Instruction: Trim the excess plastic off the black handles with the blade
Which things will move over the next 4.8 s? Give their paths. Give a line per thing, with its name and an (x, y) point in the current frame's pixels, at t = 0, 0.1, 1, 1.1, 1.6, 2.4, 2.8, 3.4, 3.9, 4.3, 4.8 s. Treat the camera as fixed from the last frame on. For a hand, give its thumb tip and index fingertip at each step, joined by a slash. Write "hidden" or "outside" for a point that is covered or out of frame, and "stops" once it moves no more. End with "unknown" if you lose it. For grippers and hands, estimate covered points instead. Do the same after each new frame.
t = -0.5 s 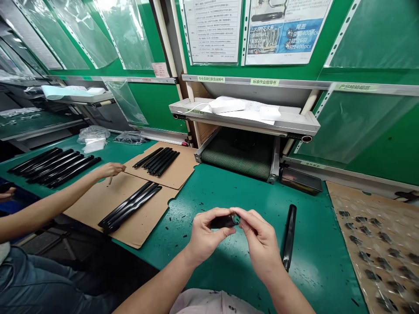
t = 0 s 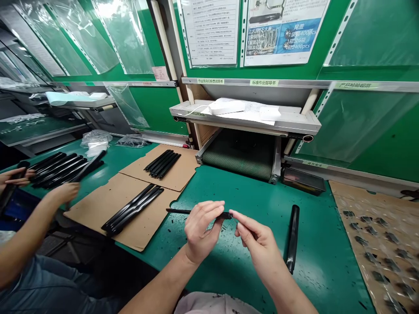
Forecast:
long black plastic handle: (200, 213) (203, 214) (230, 223) (225, 219) (206, 203) (208, 204) (205, 203) (210, 211) (193, 199) (204, 200) (164, 218)
pink-handled trimming knife: (244, 223) (244, 224) (254, 249) (248, 251) (232, 247) (234, 242) (224, 248) (244, 218) (244, 208) (245, 209) (238, 214)
left hand: (222, 217)/(227, 210) (223, 220)/(229, 211) (225, 207)/(233, 213) (221, 198)/(227, 202) (218, 194)/(216, 189) (218, 192)/(217, 192) (199, 184)/(211, 192) (209, 190)/(214, 200) (195, 192)/(203, 201) (208, 196)/(211, 201) (208, 202)/(202, 205)
right hand: (238, 225)/(230, 213) (239, 225)/(230, 214) (234, 235)/(233, 222) (228, 240)/(226, 232) (227, 250)/(222, 253) (210, 252)/(228, 249) (221, 250)/(218, 250) (233, 219)/(232, 217) (229, 210)/(231, 210) (230, 210)/(238, 222) (234, 213)/(232, 204)

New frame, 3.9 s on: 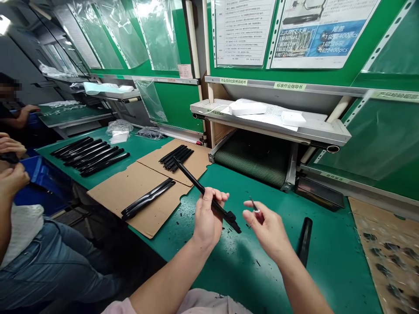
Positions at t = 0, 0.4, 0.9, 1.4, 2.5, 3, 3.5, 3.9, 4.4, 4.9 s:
long black plastic handle: (208, 196) (218, 198) (181, 211) (198, 198) (218, 208) (227, 222) (234, 228) (220, 211) (223, 210) (220, 234)
pink-handled trimming knife: (258, 213) (259, 213) (251, 218) (272, 208) (242, 236) (256, 199) (275, 184) (247, 215) (257, 226) (263, 215)
left hand: (211, 190)/(218, 199) (223, 195)/(225, 200) (224, 201)/(217, 203) (216, 197)/(216, 200) (215, 186)/(220, 204) (229, 197)/(231, 220) (247, 235)/(237, 236) (233, 215)/(223, 221) (232, 215)/(223, 219) (237, 220)/(232, 222)
right hand: (243, 212)/(244, 212) (244, 212)/(250, 226) (247, 216)/(245, 207) (263, 208)/(260, 205) (236, 234)/(232, 224) (250, 199)/(248, 192) (269, 181)/(259, 181) (231, 241)/(243, 226) (233, 235)/(257, 234) (236, 208)/(249, 212)

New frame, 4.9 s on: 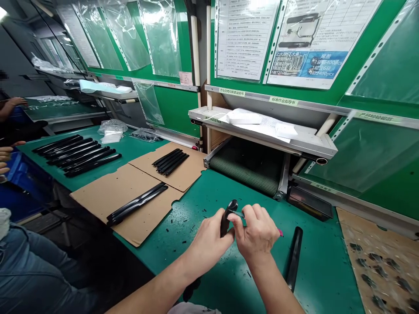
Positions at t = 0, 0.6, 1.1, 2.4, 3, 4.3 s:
long black plastic handle: (213, 242) (221, 203) (212, 199) (203, 180) (206, 180) (222, 217)
pink-handled trimming knife: (257, 223) (245, 235) (238, 240) (238, 243) (253, 233) (252, 188)
left hand: (231, 228)/(225, 230) (216, 188)/(214, 182) (214, 183)/(221, 186) (197, 187)/(215, 184) (200, 197)/(219, 193) (221, 198)/(230, 206)
right hand: (231, 216)/(242, 220) (229, 229)/(231, 236) (207, 247)/(222, 237) (228, 241)/(224, 239) (223, 237)/(225, 237) (246, 187)/(245, 181)

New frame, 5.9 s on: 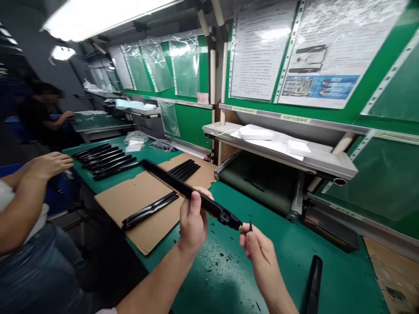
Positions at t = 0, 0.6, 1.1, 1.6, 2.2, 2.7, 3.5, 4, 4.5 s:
long black plastic handle: (192, 194) (212, 206) (217, 213) (225, 215) (242, 219) (211, 210) (205, 207) (205, 208) (210, 211)
pink-handled trimming knife: (250, 234) (250, 236) (249, 240) (251, 259) (242, 267) (244, 256) (247, 246) (251, 251) (255, 250)
left hand: (198, 194)/(209, 198) (216, 191)/(218, 205) (222, 198)/(230, 201) (222, 196)/(237, 211) (240, 207)/(250, 229) (212, 194)/(220, 200) (211, 201)/(210, 206) (215, 200)/(211, 203) (222, 204)/(217, 205)
right hand: (248, 226)/(237, 230) (235, 240)/(231, 229) (247, 230)/(239, 239) (235, 253)/(239, 268) (230, 257)/(242, 290) (232, 251)/(229, 261) (230, 246)/(232, 247) (221, 254)/(238, 256) (218, 258)/(240, 260)

